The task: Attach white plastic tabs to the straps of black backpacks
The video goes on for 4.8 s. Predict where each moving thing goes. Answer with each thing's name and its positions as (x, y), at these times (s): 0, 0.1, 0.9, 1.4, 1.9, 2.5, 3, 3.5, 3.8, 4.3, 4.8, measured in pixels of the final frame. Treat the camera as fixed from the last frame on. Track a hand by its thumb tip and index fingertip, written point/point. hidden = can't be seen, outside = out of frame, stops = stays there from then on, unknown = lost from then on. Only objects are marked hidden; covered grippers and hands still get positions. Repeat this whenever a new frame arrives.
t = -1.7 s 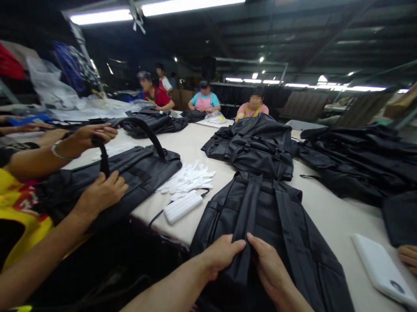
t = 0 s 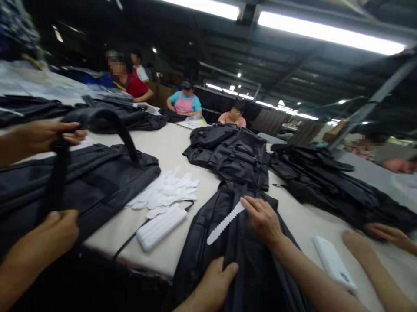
white serrated plastic tab: (226, 222) (250, 242) (272, 264) (273, 245) (257, 257) (242, 261) hidden hidden hidden (234, 251) (243, 263)
black backpack: (235, 251) (246, 256) (251, 257) (254, 259) (261, 268) (263, 267) (261, 266) (260, 265) (259, 265) stops
left hand: (242, 263)/(246, 262) (243, 263)/(245, 261) (248, 268)/(242, 262) (243, 260)/(243, 273) (232, 250)/(237, 257) (242, 253)/(241, 261) unknown
right hand: (249, 209)/(240, 199) (274, 229)/(263, 217) (286, 251)/(290, 265) (280, 251)/(274, 247) (261, 256)/(257, 279) (246, 256)/(242, 247) (237, 243)/(233, 236) (238, 257)/(235, 242) (240, 253)/(235, 238) (240, 248)/(236, 230) (257, 265)/(247, 240)

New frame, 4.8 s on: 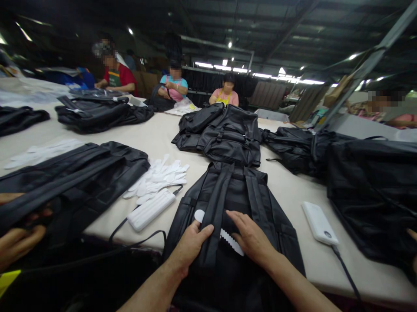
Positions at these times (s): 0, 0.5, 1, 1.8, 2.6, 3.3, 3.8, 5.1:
white serrated plastic tab: (220, 232) (219, 231) (205, 228) (210, 228) (200, 222) (196, 223) (196, 224) (201, 223)
black backpack: (233, 230) (234, 229) (234, 230) (239, 237) stops
left hand: (214, 225)/(215, 218) (212, 223)/(213, 223) (215, 229)/(215, 229) (212, 235)/(216, 235) (196, 226)/(197, 228) (194, 229)/(199, 230) (193, 227)/(195, 228) (196, 225)/(197, 227)
right hand: (237, 233)/(226, 213) (225, 232)/(218, 230) (218, 230)/(212, 226) (218, 228)/(215, 228) (203, 225)/(205, 229) (200, 224)/(202, 224) (204, 224)/(200, 224) (206, 223)/(208, 230)

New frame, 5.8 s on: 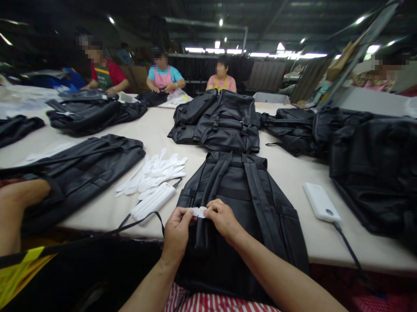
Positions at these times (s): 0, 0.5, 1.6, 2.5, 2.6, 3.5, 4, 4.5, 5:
white serrated plastic tab: (199, 211) (201, 210) (202, 209) (202, 216) (208, 216) (211, 214) stops
white serrated plastic tab: hidden hidden hidden hidden hidden hidden (188, 195) (255, 250) (291, 281)
black backpack: (238, 220) (239, 219) (239, 219) (236, 205) (236, 201) (232, 210) (229, 217) stops
left hand: (192, 211)/(192, 215) (197, 203)/(195, 208) (194, 204)/(194, 211) (204, 214)/(201, 207) (205, 216)/(201, 205) unknown
right hand: (206, 213)/(209, 218) (207, 213)/(207, 218) (210, 209)/(212, 194) (212, 208)/(212, 200) (219, 188)/(221, 182) (158, 162)/(162, 164) (215, 210)/(214, 213) (299, 298)/(292, 300) (312, 257)/(281, 249)

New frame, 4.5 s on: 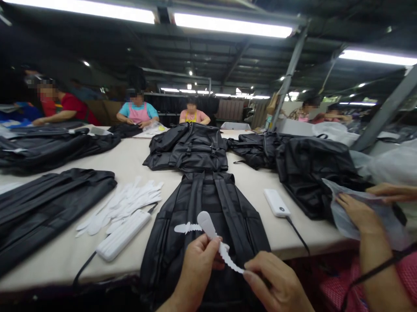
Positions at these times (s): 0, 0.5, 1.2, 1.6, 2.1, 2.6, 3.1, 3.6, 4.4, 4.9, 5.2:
white serrated plastic tab: (219, 244) (246, 262) (313, 249) (273, 254) (283, 257) (237, 241) (234, 236) (241, 221) (237, 214) (238, 217) (242, 214)
black backpack: (207, 234) (207, 234) (207, 234) (205, 233) (211, 234) (214, 232) (216, 229) (211, 233) stops
left hand: (221, 236)/(223, 244) (252, 255)/(252, 264) (249, 261)/(247, 265) (247, 254)/(238, 247) (238, 215)/(236, 211) (216, 190)/(213, 188) (209, 179)/(208, 178) (233, 219)/(235, 221) (230, 239)/(230, 238) (232, 243)/(232, 243) (236, 241)/(232, 233)
right hand: (248, 269)/(246, 274) (253, 234)/(237, 238) (289, 219)/(288, 226) (261, 234)/(261, 241) (273, 238)/(272, 235) (232, 252)/(228, 231) (229, 246)/(228, 242) (240, 219)/(234, 216) (235, 222)/(233, 222) (237, 226)/(238, 227) (233, 216)/(233, 223)

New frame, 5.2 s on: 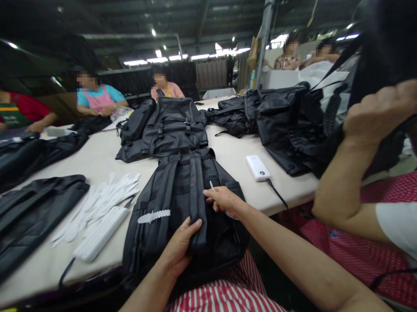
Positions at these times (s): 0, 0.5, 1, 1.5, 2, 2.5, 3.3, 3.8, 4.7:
white serrated plastic tab: (214, 191) (216, 205) (220, 208) (218, 215) (214, 208) (214, 208) (219, 215) (214, 217) (218, 223)
left hand: (205, 220)/(205, 212) (209, 217)/(211, 212) (208, 218)/(211, 217) (203, 223)/(211, 225) (153, 256)/(147, 242) (159, 272)/(156, 251) (179, 253)/(173, 230) (195, 218)/(207, 221) (198, 224)/(205, 226)
right hand: (203, 195)/(205, 201) (203, 207)/(207, 205) (206, 207)/(210, 206) (204, 212)/(209, 212) (204, 212)/(209, 213) (205, 212)/(208, 213) (206, 212)/(207, 213) (199, 209)/(198, 210) (201, 214)/(203, 215)

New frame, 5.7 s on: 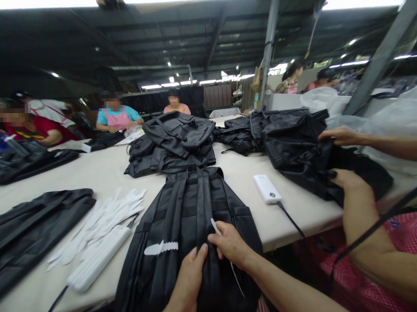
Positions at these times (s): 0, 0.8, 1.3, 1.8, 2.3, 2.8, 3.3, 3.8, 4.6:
white serrated plastic tab: (225, 250) (242, 231) (230, 220) (223, 220) (223, 228) (227, 237) (213, 228) (244, 260) (215, 251)
left hand: (209, 242)/(213, 245) (209, 245)/(212, 251) (209, 242)/(213, 239) (205, 242)/(208, 239) (207, 244)/(211, 244) (206, 243)/(209, 245) (207, 241)/(211, 239) (198, 243)/(202, 246) (206, 243)/(211, 248)
right hand: (211, 237)/(212, 236) (237, 205)/(234, 204) (227, 201)/(222, 200) (219, 221)/(214, 207) (217, 225)/(210, 215) (225, 232)/(221, 217) (217, 237)/(213, 240) (239, 255)/(243, 263) (213, 245)/(207, 245)

